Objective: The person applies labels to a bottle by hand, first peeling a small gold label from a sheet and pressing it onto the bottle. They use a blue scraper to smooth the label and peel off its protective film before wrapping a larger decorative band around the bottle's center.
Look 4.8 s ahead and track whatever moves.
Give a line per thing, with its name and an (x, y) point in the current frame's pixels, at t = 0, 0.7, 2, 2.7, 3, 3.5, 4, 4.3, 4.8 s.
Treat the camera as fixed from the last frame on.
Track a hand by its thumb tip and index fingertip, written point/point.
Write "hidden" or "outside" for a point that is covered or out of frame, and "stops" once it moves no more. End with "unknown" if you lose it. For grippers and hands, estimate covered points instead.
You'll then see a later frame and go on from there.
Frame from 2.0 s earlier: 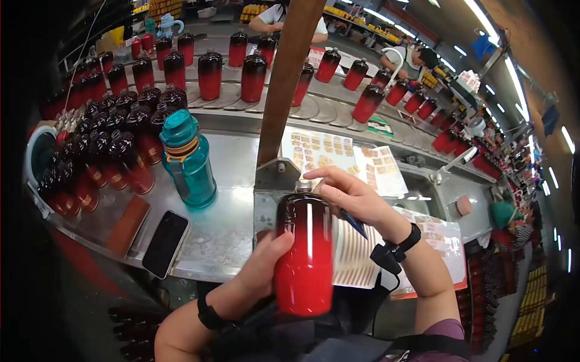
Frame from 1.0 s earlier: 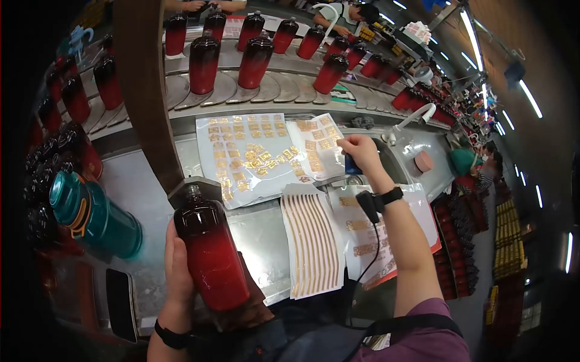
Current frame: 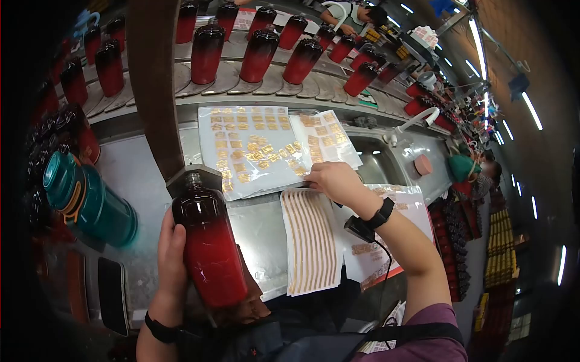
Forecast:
red and black glass bottle: (209, 246) (208, 245) (206, 246) (195, 243) (195, 243) (191, 239) (196, 238) stops
blue scraper: hidden hidden (355, 194) hidden hidden hidden (240, 266) (241, 266) (240, 242)
gold character label: (299, 168) (299, 174) (327, 163) (197, 229) (196, 223) (193, 226) (200, 227) stops
left hand: (175, 222)/(190, 202) (174, 221)/(192, 201) (186, 223)/(179, 196) (188, 206)/(178, 184) (186, 203)/(179, 182) (186, 207)/(176, 180) (185, 203)/(177, 178) (183, 201)/(178, 179) (176, 201)/(174, 178)
right hand: (314, 188)/(310, 183) (313, 184)/(313, 180) (332, 159)/(330, 149) (218, 265)/(187, 242) (216, 263)/(189, 242) (204, 264)/(188, 233) (198, 239)/(217, 190) (197, 237)/(216, 188) (193, 207)/(205, 180)

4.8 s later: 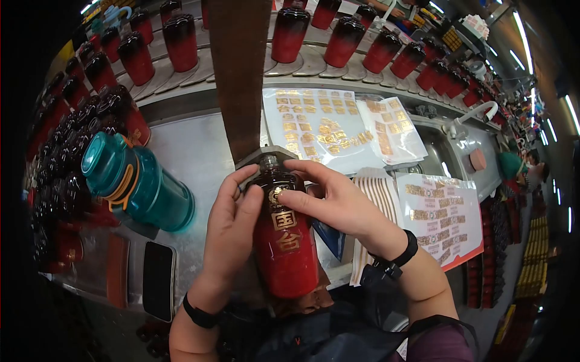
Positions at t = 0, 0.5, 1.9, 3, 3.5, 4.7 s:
red and black glass bottle: (282, 233) (276, 233) (277, 234) (276, 238) (281, 237) (298, 237)
blue scraper: (329, 235) (323, 229) (328, 232) (333, 196) (329, 214) (438, 185)
left hand: (261, 191)/(254, 164) (284, 221)/(250, 172) (290, 234)/(250, 167) (263, 207)/(257, 184) (249, 202)/(248, 181) (261, 204)/(258, 178)
right hand: (282, 198)/(286, 167) (272, 196)/(276, 173) (277, 206)/(277, 169) (284, 176)/(270, 164) (284, 194)/(283, 184) (433, 169)/(437, 168)

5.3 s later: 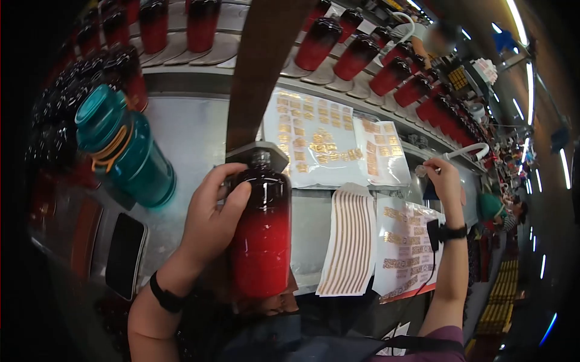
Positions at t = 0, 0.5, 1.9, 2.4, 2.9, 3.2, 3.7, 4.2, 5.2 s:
red and black glass bottle: (260, 233) (241, 224) (239, 216) (237, 213) (239, 215) (240, 217) (239, 215) (233, 206) (237, 205)
blue scraper: (430, 191) (311, 247) (280, 205) (278, 202) (279, 198) (283, 207) (284, 204) (277, 194) (280, 192)
gold character label: (420, 171) (245, 242) (245, 197) (243, 195) (239, 189) (247, 199) (247, 196) (238, 187) (244, 187)
left hand: (244, 188)/(246, 169) (214, 180)/(231, 170) (245, 222)/(217, 160) (243, 220)/(215, 160) unknown
right hand: (428, 168)/(427, 165) (269, 215)/(257, 206) (248, 174)/(248, 169) (245, 172)/(243, 166) (245, 168)/(245, 164) (248, 176)/(247, 171) (248, 173)/(247, 169) (243, 165)/(243, 161) (248, 163)/(246, 160)

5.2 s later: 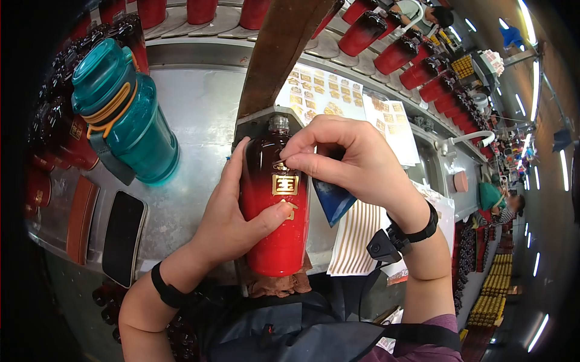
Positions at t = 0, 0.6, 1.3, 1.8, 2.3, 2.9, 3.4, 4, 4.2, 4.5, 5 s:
blue scraper: (333, 196) (331, 201) (333, 201) (336, 204) (335, 204) (338, 205) (337, 205) (331, 200) (343, 194) (326, 247) (329, 246)
left hand: (287, 210)/(254, 141) (287, 212)/(250, 145) (259, 187)/(251, 144) (277, 209)/(251, 145) (284, 217)/(250, 147) (281, 219)/(247, 147) (280, 220)/(243, 148) (275, 214)/(243, 149) (265, 197)/(247, 152) (272, 192)/(253, 149) (270, 191)/(257, 147)
right hand: (297, 162)/(292, 158) (293, 164)/(288, 160) (292, 168)/(290, 162) (297, 168)/(291, 161) (297, 170)/(291, 163) (295, 171)/(288, 163) (292, 172)/(284, 163) (294, 171)/(286, 152) (312, 153)/(310, 131) (290, 203)/(305, 152) (297, 202)/(302, 154)

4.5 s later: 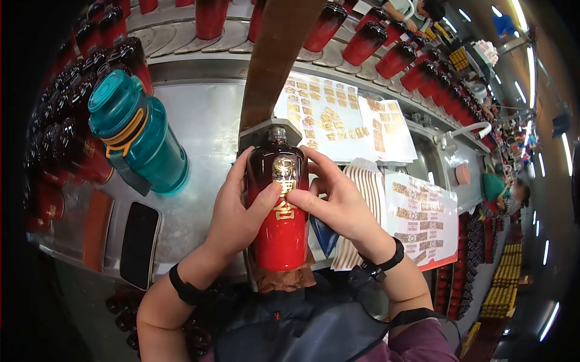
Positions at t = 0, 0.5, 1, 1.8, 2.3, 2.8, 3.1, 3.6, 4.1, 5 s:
blue scraper: (324, 232) (326, 231) (325, 239) (321, 243) (322, 229) (325, 217) (323, 214) (322, 214) (327, 201) (331, 192)
left hand: (273, 185)/(256, 151) (272, 185)/(259, 150) (262, 182)/(253, 150) (281, 204)/(253, 153) (272, 180)/(259, 144) (278, 170)/(268, 140) (280, 160)/(276, 140) (274, 153)/(273, 140) (277, 154)/(274, 139) (281, 159)/(276, 141)
right hand: (289, 193)/(301, 151) (294, 192)/(299, 153) (294, 198)/(301, 157) (293, 204)/(303, 158) (291, 187)/(300, 147) (293, 174)/(298, 136) (293, 168)/(303, 145) (295, 163)/(301, 134) (305, 151)/(301, 131) (327, 144)/(302, 146)

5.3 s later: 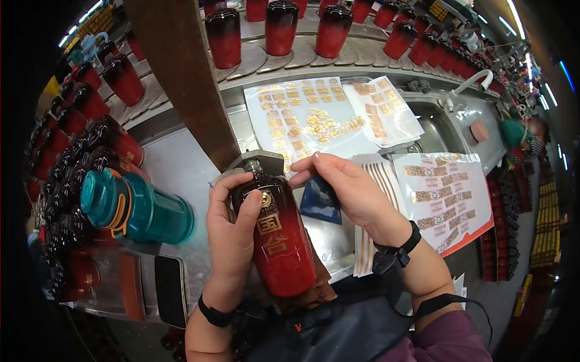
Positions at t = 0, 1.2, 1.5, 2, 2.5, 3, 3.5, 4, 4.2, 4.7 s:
blue scraper: (321, 200) (273, 206) (275, 212) (270, 211) (280, 199) (296, 192) (317, 185) (309, 187) stops
left hand: (256, 193)/(249, 176) (284, 283)/(221, 192) (291, 297)/(222, 200) unknown
right hand: (316, 157)/(292, 168) (289, 206)/(267, 193) (298, 229)/(262, 219) (301, 216)/(263, 206) (311, 208)/(275, 194) (301, 202)/(287, 183) (311, 182)/(311, 171) (302, 183)/(295, 179) (301, 179)/(292, 178) (300, 179)/(288, 177)

